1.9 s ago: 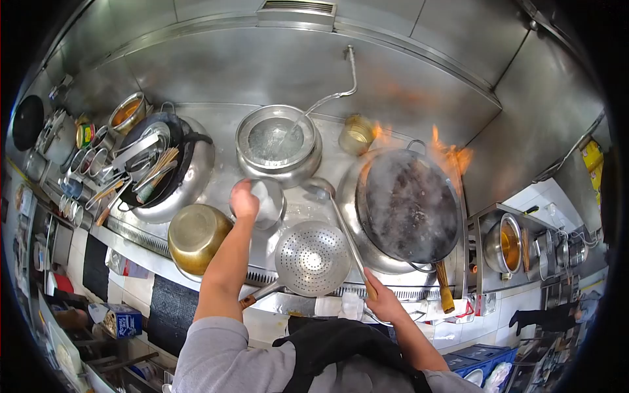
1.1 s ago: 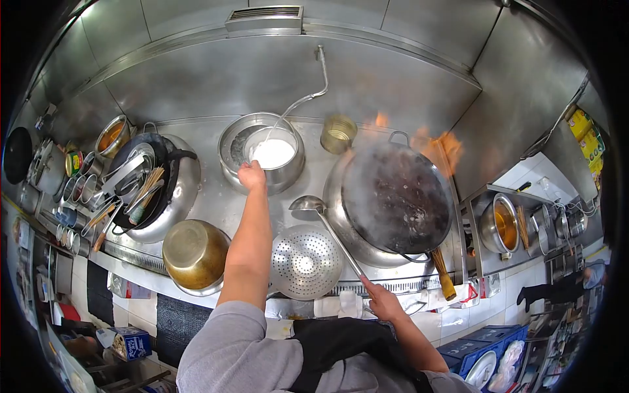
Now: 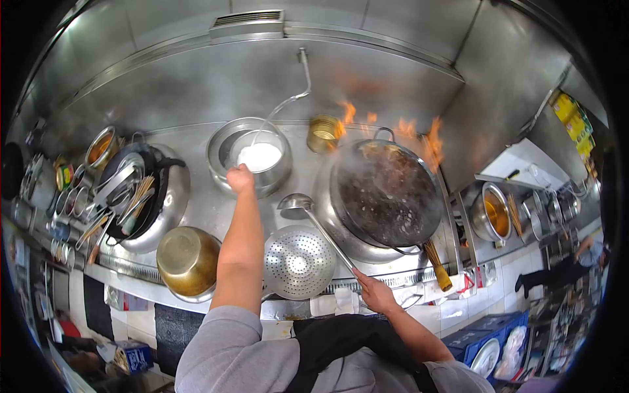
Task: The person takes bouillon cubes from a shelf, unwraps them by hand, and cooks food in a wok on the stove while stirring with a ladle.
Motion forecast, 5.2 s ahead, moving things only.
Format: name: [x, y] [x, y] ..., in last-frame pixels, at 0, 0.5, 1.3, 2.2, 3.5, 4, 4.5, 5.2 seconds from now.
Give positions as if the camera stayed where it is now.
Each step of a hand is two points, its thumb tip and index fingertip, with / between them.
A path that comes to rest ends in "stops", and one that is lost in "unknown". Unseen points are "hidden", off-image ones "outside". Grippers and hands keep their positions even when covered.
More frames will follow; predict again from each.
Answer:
long steel ladle with wooden grip: [328, 239] [427, 203] [446, 264] [447, 257] stops
right hand: [365, 292]/[357, 268] [445, 292]/[455, 267] [445, 312]/[454, 298] [506, 340]/[446, 368] [405, 246]/[401, 242] [405, 251]/[401, 248] [405, 248]/[401, 244] [399, 250]/[398, 248]

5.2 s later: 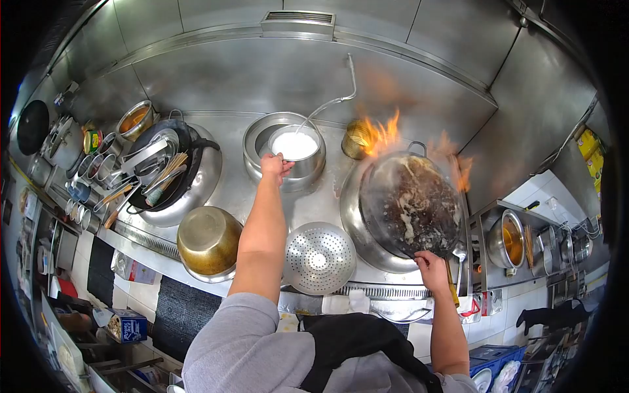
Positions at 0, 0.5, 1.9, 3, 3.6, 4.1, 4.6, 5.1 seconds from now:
small steel pot of white slurry: [294, 144] [294, 145] [293, 144] [293, 142] [293, 145] [295, 193] [321, 260] [320, 263]
long steel ladle with wooden grip: [460, 274] [460, 274] [460, 274] [460, 274] [460, 274] [461, 281] [465, 283] [505, 253]
left hand: [281, 154]/[276, 156] [281, 154]/[278, 155] [282, 155]/[279, 156] [282, 155]/[278, 154] [284, 158]/[278, 158] [290, 210]/[284, 212] [321, 281]/[317, 283] [322, 289]/[317, 290]
right hand: [420, 259]/[418, 256] [416, 261]/[413, 257] [392, 374]/[389, 377] [387, 370]/[383, 367] [419, 319]/[413, 312] [458, 316]/[458, 312] [459, 328]/[461, 324] [487, 323]/[487, 313]

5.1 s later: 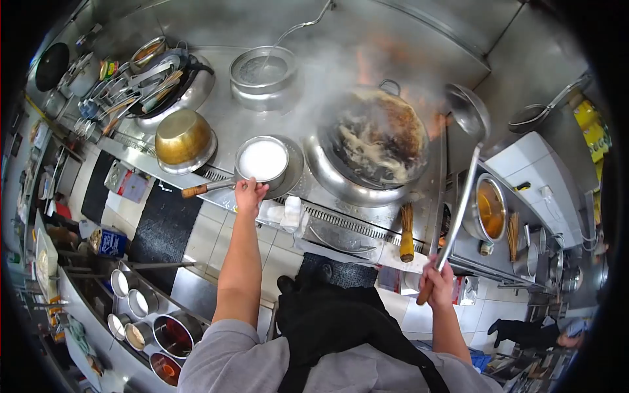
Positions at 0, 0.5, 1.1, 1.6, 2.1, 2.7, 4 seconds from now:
long steel ladle with wooden grip: [465, 192] [415, 169] [411, 169] [440, 154] [431, 148] [421, 158] [443, 155]
left hand: [254, 179]/[250, 181] [250, 264]/[251, 259] [252, 269]/[252, 263] [300, 261]/[287, 246] [318, 255]/[314, 253] [306, 280]/[303, 279] [387, 143]/[393, 130]
right hand: [429, 269]/[432, 257] [404, 212]/[419, 189] [421, 177]/[421, 182] [452, 187]/[445, 169] [442, 196]/[442, 171] [424, 194]/[426, 177] [455, 198]/[444, 176]

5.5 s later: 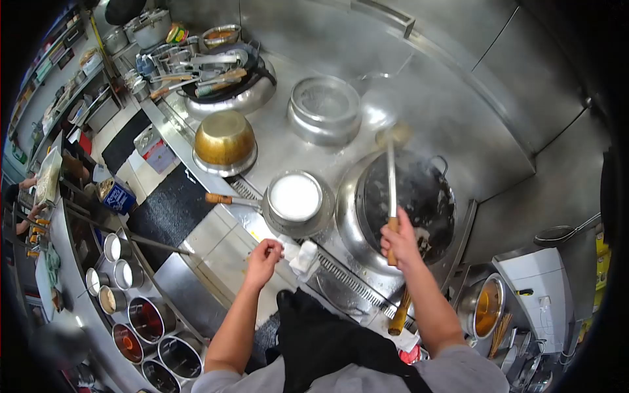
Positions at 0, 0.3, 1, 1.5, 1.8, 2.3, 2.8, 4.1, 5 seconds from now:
long steel ladle with wooden grip: [391, 177] [349, 126] [347, 140] [360, 191] [339, 215] [329, 237] [334, 242] [320, 250] [331, 236]
left hand: [277, 248]/[279, 249] [240, 281]/[242, 283] [258, 240]/[260, 241] [280, 216]/[281, 219] [286, 212]/[283, 214] [288, 215]/[286, 217] [288, 216]/[286, 218] [282, 214]/[281, 216] [288, 217]/[285, 219]
right hand: [385, 228]/[398, 204] [338, 152]/[348, 140] [360, 163]/[360, 154] [370, 274]/[380, 241] [371, 281]/[374, 252] [358, 291]/[354, 260] [357, 293]/[356, 261] [349, 307]/[348, 271] [360, 286]/[353, 256]

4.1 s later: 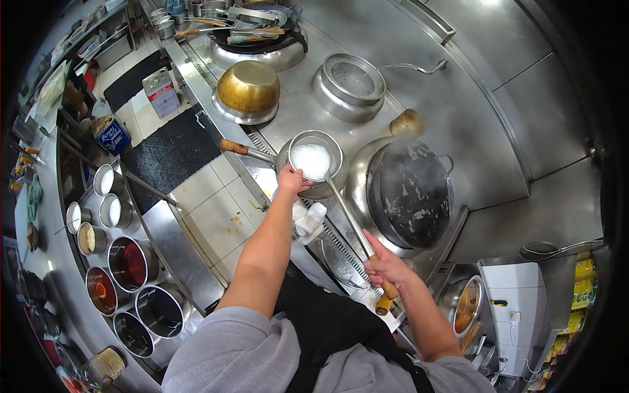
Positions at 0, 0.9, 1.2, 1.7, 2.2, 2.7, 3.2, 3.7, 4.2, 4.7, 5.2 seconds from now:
long steel ladle with wooden grip: [344, 206] [351, 198] [351, 200] [352, 205] [348, 203] [348, 206] [356, 202] [363, 202] [354, 200] [359, 200] [353, 200]
right hand: [366, 267]/[366, 233] [371, 253]/[370, 221] [368, 256]/[368, 223] [372, 260]/[371, 225] [369, 265]/[366, 229] [367, 265]/[366, 228] [386, 258]/[378, 221] [399, 252]/[386, 218] [383, 249]/[374, 224] [375, 265]/[377, 230] [370, 257]/[371, 226]

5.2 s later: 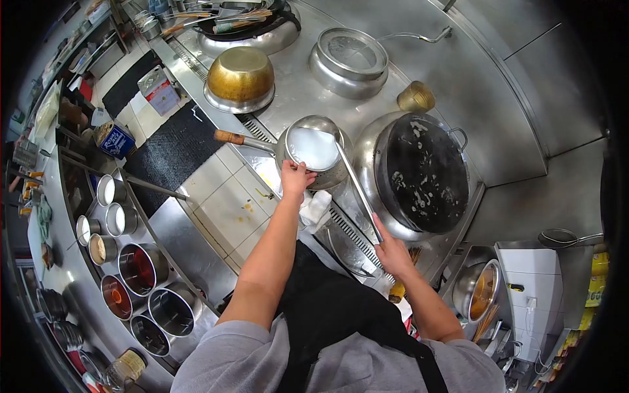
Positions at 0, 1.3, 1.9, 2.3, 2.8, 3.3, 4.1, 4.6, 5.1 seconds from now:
long steel ladle with wooden grip: [357, 187] [354, 192] [346, 207] [354, 196] [353, 197] [354, 202] [357, 201] [366, 191] [356, 197]
left hand: [304, 163]/[298, 164] [306, 162]/[301, 164] [307, 168]/[301, 161] [302, 165]/[297, 163] [298, 163]/[294, 164] [299, 162]/[295, 165] [298, 162]/[293, 164] [292, 155]/[289, 159] [304, 166]/[296, 169]
right hand: [378, 248]/[378, 215] [370, 256]/[370, 218] [364, 271]/[364, 230] [385, 242]/[374, 215] [375, 253]/[376, 217] [373, 266]/[374, 227] [375, 271]/[375, 232] [386, 272]/[386, 233] [376, 268]/[377, 232]

